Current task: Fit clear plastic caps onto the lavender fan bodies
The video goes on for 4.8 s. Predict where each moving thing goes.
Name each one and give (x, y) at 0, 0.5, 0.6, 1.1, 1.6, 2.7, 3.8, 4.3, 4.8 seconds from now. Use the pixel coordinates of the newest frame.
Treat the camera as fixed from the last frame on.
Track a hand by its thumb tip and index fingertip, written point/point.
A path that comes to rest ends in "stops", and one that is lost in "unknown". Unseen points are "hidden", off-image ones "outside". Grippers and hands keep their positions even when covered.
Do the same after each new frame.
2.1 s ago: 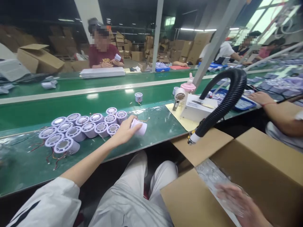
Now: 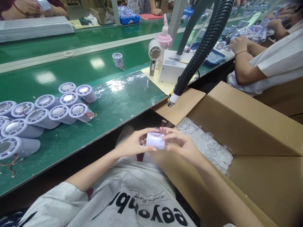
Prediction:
lavender fan body: (155, 141) (158, 146) (158, 147) (159, 148) (159, 150) (157, 152) hidden (103, 66) (103, 66)
lavender fan body: (81, 113) (81, 113) (81, 113) (81, 113) (81, 113) (81, 113) (81, 113) (86, 112) (128, 142)
clear plastic cap: (162, 141) (166, 147) (166, 147) (166, 149) (165, 151) (161, 152) hidden (104, 67) (104, 67)
left hand: (157, 151)/(160, 132) (157, 160)/(163, 134) (156, 162)/(164, 134) (156, 165)/(164, 136) (155, 167)/(164, 137) (152, 166)/(160, 135) unknown
right hand: (164, 145)/(162, 142) (166, 156)/(163, 140) (166, 156)/(164, 139) (168, 151)/(165, 140) (169, 139)/(164, 148) (164, 162)/(159, 143) unknown

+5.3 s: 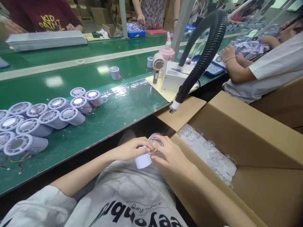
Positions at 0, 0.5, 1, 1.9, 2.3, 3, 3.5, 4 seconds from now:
lavender fan body: (143, 158) (149, 151) (152, 150) (152, 157) (152, 157) (152, 158) (152, 156) (153, 158)
clear plastic cap: (156, 141) (157, 143) (159, 149) (161, 158) (159, 158) (159, 159) (156, 156) (156, 159)
left hand: (151, 150)/(154, 155) (153, 167)/(156, 146) (153, 164)/(158, 142) (148, 174)/(157, 144) (148, 176)/(157, 145) (147, 176)/(156, 145) (150, 170)/(155, 145) (148, 170)/(157, 144)
right hand: (152, 156)/(148, 148) (158, 149)/(160, 158) (162, 144)/(161, 155) (160, 163)/(158, 149) (161, 155)/(159, 150) (161, 144)/(157, 156) (166, 144)/(149, 158) (160, 168)/(155, 149)

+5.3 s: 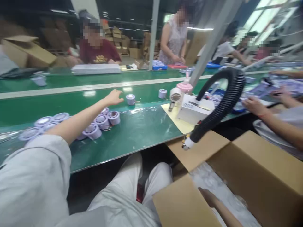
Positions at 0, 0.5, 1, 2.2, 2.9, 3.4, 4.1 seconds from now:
lavender fan body: (114, 117) (113, 120) hidden (153, 186) (154, 197) (155, 202) (154, 203)
clear plastic cap: hidden hidden (175, 195) (163, 192) (165, 203) (166, 208) (163, 210)
left hand: (124, 101)/(122, 96) (111, 124)/(120, 123) unknown

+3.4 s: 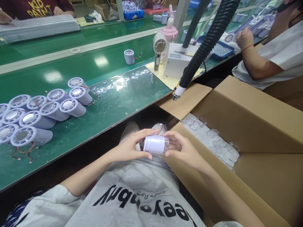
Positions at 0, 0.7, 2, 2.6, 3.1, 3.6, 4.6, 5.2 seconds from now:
lavender fan body: (154, 144) (154, 146) (167, 108) (159, 135) (161, 146) (161, 147) (158, 150) (161, 153)
clear plastic cap: (164, 146) (162, 148) (172, 112) (172, 137) (173, 147) (171, 150) (165, 152) (166, 155)
left hand: (153, 161)/(160, 131) (152, 163)/(159, 133) (170, 111)/(172, 99) (161, 148)/(167, 122) (160, 165)/(170, 131) (159, 167)/(171, 135) (158, 165)/(162, 138) (156, 172)/(165, 138)
right hand: (163, 154)/(162, 138) (165, 140)/(161, 142) (176, 104)/(166, 110) (171, 144)/(170, 131) (173, 155)/(171, 139) (176, 144)/(170, 143) (166, 166)/(166, 148) (171, 161)/(163, 142)

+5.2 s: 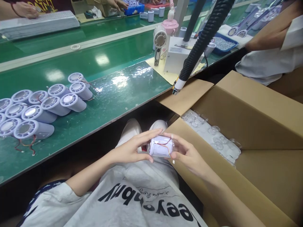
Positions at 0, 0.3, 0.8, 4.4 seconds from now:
lavender fan body: (161, 146) (161, 150) (161, 146) (134, 47)
lavender fan body: (77, 79) (77, 79) (77, 79) (102, 79)
clear plastic cap: (165, 147) (164, 151) (165, 147) (134, 49)
left hand: (155, 164)/(164, 131) (152, 165)/(164, 136) (155, 154)/(160, 130) (108, 90)/(104, 69)
right hand: (170, 153)/(163, 135) (169, 154)/(160, 136) (165, 161)/(165, 136) (173, 130)/(166, 120)

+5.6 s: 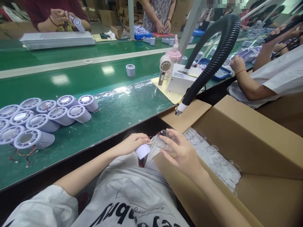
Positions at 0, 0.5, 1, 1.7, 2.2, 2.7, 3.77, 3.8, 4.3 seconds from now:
lavender fan body: (143, 150) (148, 147) (154, 149) (155, 151) (172, 123) (169, 132) (161, 155) stops
clear plastic cap: (163, 141) (158, 144) (162, 149) (163, 154) (177, 128) (179, 137) (170, 158) (170, 158) (168, 160)
left hand: (151, 140)/(149, 147) (155, 148)/(154, 142) (155, 161)/(157, 140) (152, 163)/(157, 137) (174, 121)/(174, 115) (167, 138)/(169, 123) (156, 172)/(169, 144) (156, 172)/(169, 144) (156, 175)/(169, 146)
right hand: (163, 147)/(158, 137) (155, 152)/(156, 155) (165, 149)/(165, 150) (160, 163)/(161, 148) (172, 130)/(178, 124) (173, 143)/(177, 134) (171, 160)/(169, 150) (171, 159)/(169, 150) (173, 149)/(167, 156)

